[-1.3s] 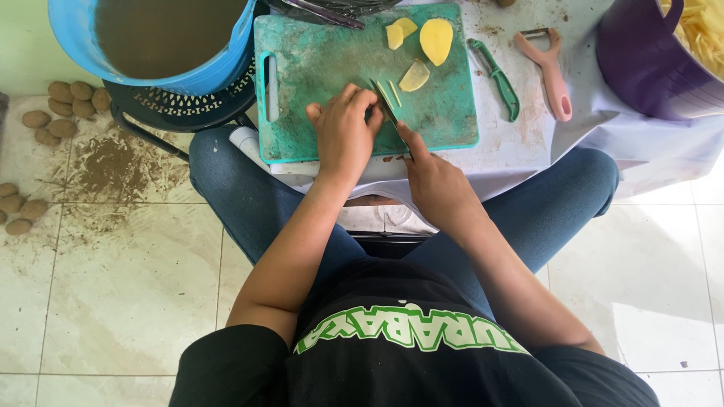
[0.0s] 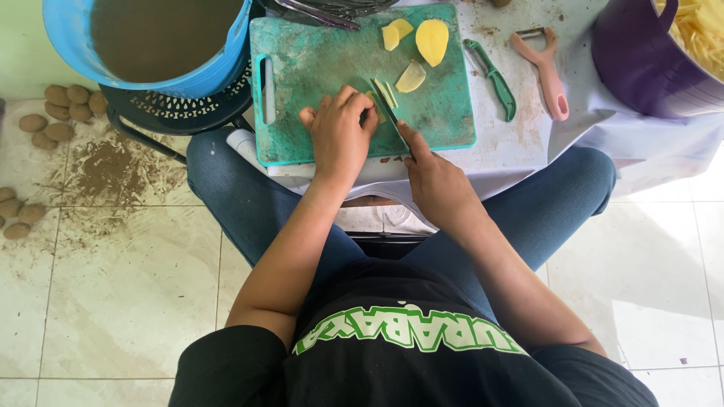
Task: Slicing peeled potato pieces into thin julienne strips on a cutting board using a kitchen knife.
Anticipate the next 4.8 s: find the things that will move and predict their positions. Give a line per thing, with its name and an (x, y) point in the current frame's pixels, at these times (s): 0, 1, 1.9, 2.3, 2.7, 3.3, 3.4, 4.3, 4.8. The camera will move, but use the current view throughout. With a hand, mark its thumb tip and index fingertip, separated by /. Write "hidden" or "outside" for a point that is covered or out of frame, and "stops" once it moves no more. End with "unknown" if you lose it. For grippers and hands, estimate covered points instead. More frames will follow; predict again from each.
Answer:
kitchen knife with black handle: (398, 124) (400, 124) (407, 138) (401, 135) (400, 140) (392, 127) (392, 127) (393, 127) (399, 137)
right hand: (414, 161)/(402, 124) (414, 160)/(404, 126) (420, 173)/(406, 138) (418, 173)/(404, 140) (414, 174)/(401, 141) (407, 162)/(396, 128) (405, 158)/(394, 124) (408, 161)/(396, 129) (412, 168)/(400, 136)

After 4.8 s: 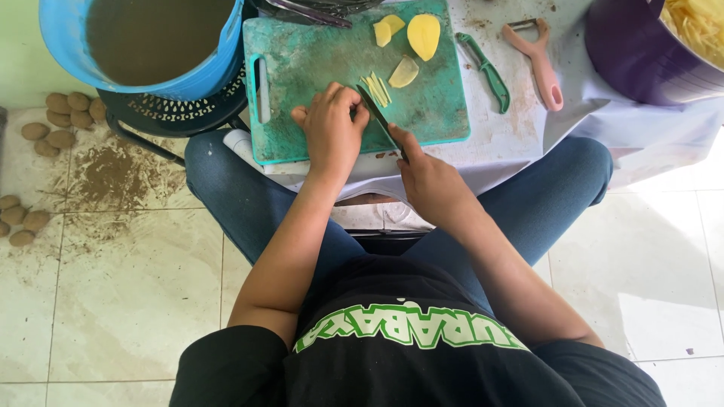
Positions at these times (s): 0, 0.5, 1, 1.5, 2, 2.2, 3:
kitchen knife with black handle: (390, 132) (386, 128) (403, 138) (380, 125) (433, 147) (448, 145) (435, 137)
left hand: (362, 109)/(360, 107) (362, 111)/(360, 107) (361, 110)/(359, 109) (361, 113)/(357, 109) (357, 111)/(357, 109) (359, 113)/(362, 109) (357, 109)/(360, 82)
right hand: (404, 164)/(392, 131) (399, 160)/(385, 126) (413, 165)/(402, 132) (396, 157)/(382, 125) (444, 165)/(430, 129) (461, 157)/(446, 125) (447, 147)/(431, 115)

